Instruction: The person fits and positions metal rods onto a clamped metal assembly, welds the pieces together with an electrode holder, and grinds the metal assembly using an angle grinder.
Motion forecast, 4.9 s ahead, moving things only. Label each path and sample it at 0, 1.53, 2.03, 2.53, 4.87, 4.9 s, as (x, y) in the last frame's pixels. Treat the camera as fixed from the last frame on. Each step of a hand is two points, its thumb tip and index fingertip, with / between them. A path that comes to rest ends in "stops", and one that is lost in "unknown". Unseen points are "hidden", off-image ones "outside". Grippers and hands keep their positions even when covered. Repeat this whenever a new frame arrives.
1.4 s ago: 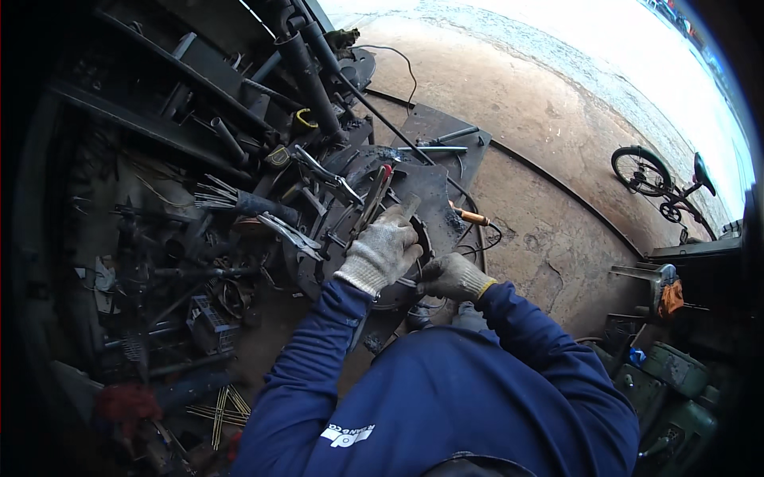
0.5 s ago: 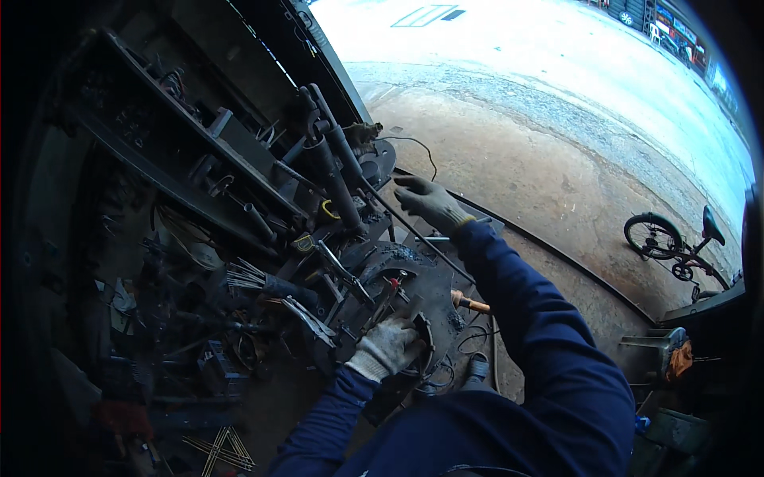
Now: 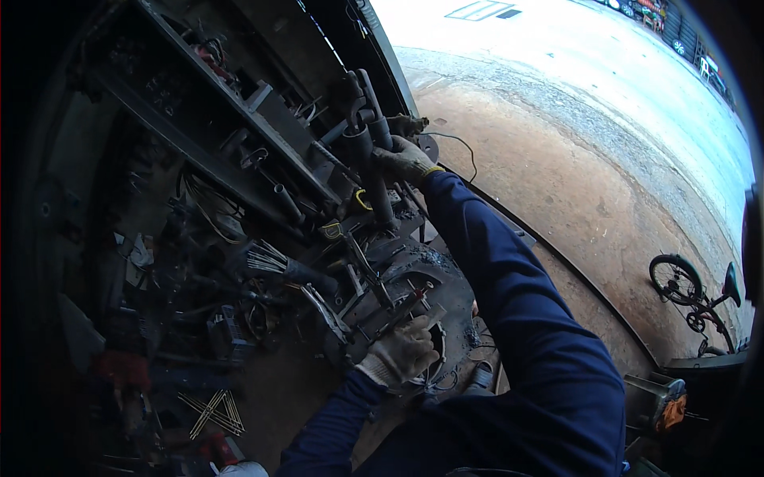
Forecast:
black electrode holder: (375, 119) (473, 434) (449, 419) (442, 419) stops
left hand: (434, 358)/(424, 354) (427, 386)/(417, 378) (434, 380)/(425, 371) stops
right hand: (370, 151)/(373, 147) (441, 448)/(457, 439) (432, 431)/(443, 424) (421, 426)/(432, 419) stops

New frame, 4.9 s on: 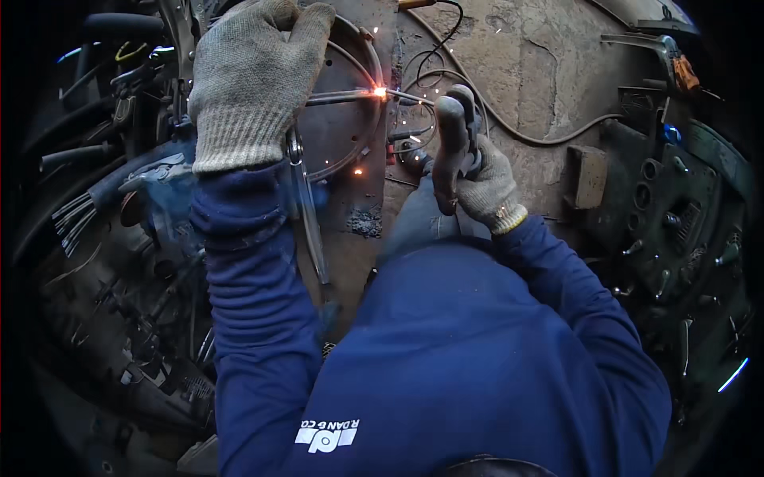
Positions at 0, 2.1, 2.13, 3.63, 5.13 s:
black electrode holder: (454, 143) (510, 126) (512, 126) hidden hidden
left hand: (336, 10)/(301, 25) outside/(279, 13) outside/(279, 13) (244, 46)/(241, 29) unknown
right hand: (437, 176)/(447, 150) (479, 150)/(489, 124) (483, 151)/(492, 126) unknown

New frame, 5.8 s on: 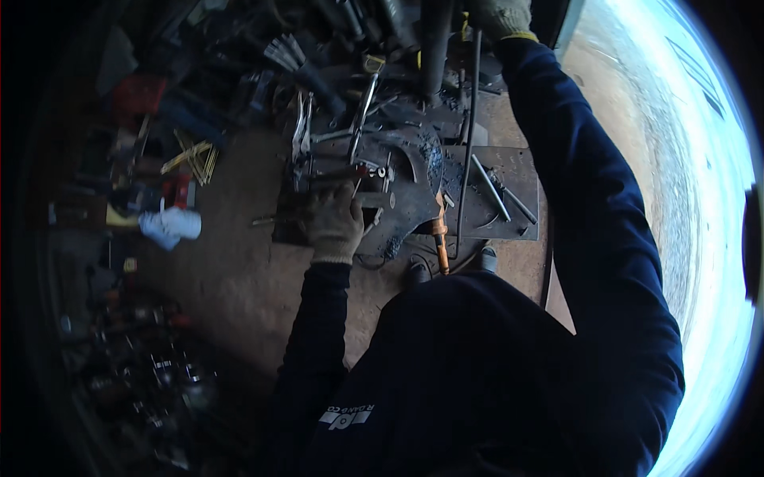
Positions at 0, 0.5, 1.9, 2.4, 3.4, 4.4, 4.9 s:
black electrode holder: (521, 52) (477, 14) (461, 27) stops
red-tipped locking clamp: (340, 176) (340, 176) (317, 196) (316, 195) (310, 206) (356, 192) (333, 197)
left hand: (353, 201)/(346, 187) (378, 178)/(368, 169) (304, 225)/(286, 214) (277, 220)/(269, 219) (273, 220)/(267, 216) (279, 214)/(266, 201) (286, 214)/(280, 202)
right hand: outside (489, 1)/outside (297, 208)/(307, 197) (292, 209)/(297, 204) (277, 221)/(278, 217) (297, 206)/(311, 212) (281, 216)/(289, 222)

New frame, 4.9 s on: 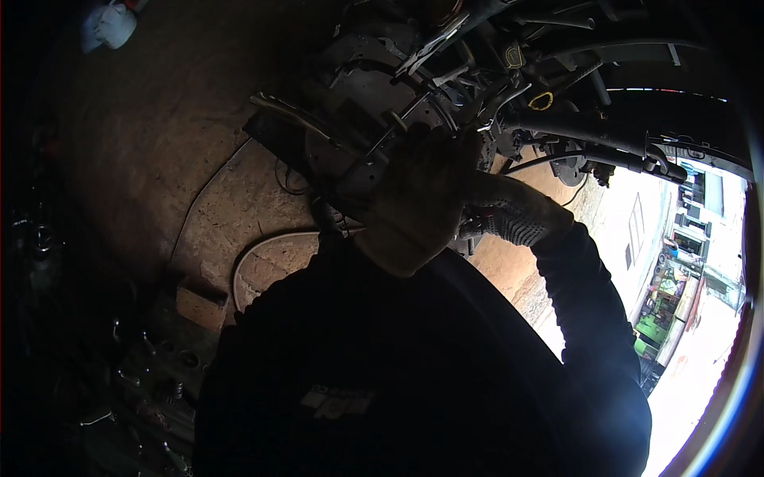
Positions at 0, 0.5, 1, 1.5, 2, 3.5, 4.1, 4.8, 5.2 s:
red-tipped locking clamp: (453, 164) (423, 141) (427, 149) (427, 150) (420, 146) (433, 152) (429, 154) (468, 187) (469, 175)
left hand: (453, 173)/(481, 160) (443, 186)/(453, 149) (468, 183)/(463, 189) (479, 185)/(472, 188) (467, 171)/(473, 176) (469, 174)/(482, 186) (485, 182)/(490, 184) (516, 198)/(519, 197) (538, 268)/(518, 263)
right hand: (473, 188)/(449, 189) (468, 193)/(449, 193) (483, 184)/(459, 194) (487, 192)/(463, 193) (482, 201)/(459, 190) (503, 189)/(478, 194) (487, 216)/(471, 212) (577, 209)/(547, 193) (563, 244)/(547, 237)

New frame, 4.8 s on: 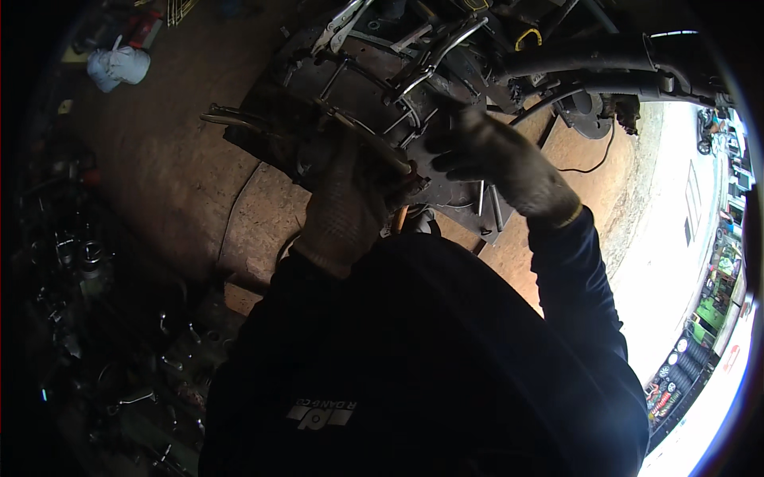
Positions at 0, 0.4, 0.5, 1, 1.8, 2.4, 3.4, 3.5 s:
silver locking pliers: (439, 57) (439, 57) (439, 57) (439, 57) (427, 49) (430, 49) (448, 37) (440, 31)
left hand: (365, 140)/(394, 139) (467, 233)/(454, 228) (517, 264)/(505, 250) (622, 277)/(639, 260) (386, 245)/(386, 228) (352, 220)/(353, 205) (358, 173)/(363, 156) (358, 174)/(364, 157)
right hand: (465, 130)/(433, 124) (555, 205)/(535, 197) (553, 218)/(538, 210) (595, 131)/(566, 118) (473, 16)/(464, 5) (467, 19)/(462, 7) outside outside

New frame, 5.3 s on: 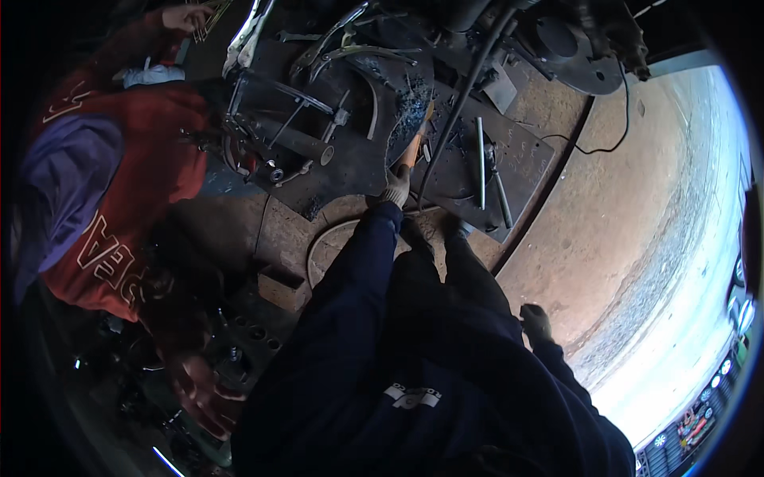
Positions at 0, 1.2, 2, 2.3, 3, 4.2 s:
orange angle grinder: (412, 149) (416, 318) outside outside (506, 427) (305, 187)
left hand: (413, 174)/(399, 162) (402, 393)/(398, 343) outside outside/(422, 467) (518, 398)/(515, 359) (196, 212)/(179, 203)
right hand: (523, 306)/(521, 306) (420, 365)/(423, 329) (396, 476)/(397, 437) (390, 445)/(402, 414) (450, 433)/(472, 342) (325, 212)/(327, 157)

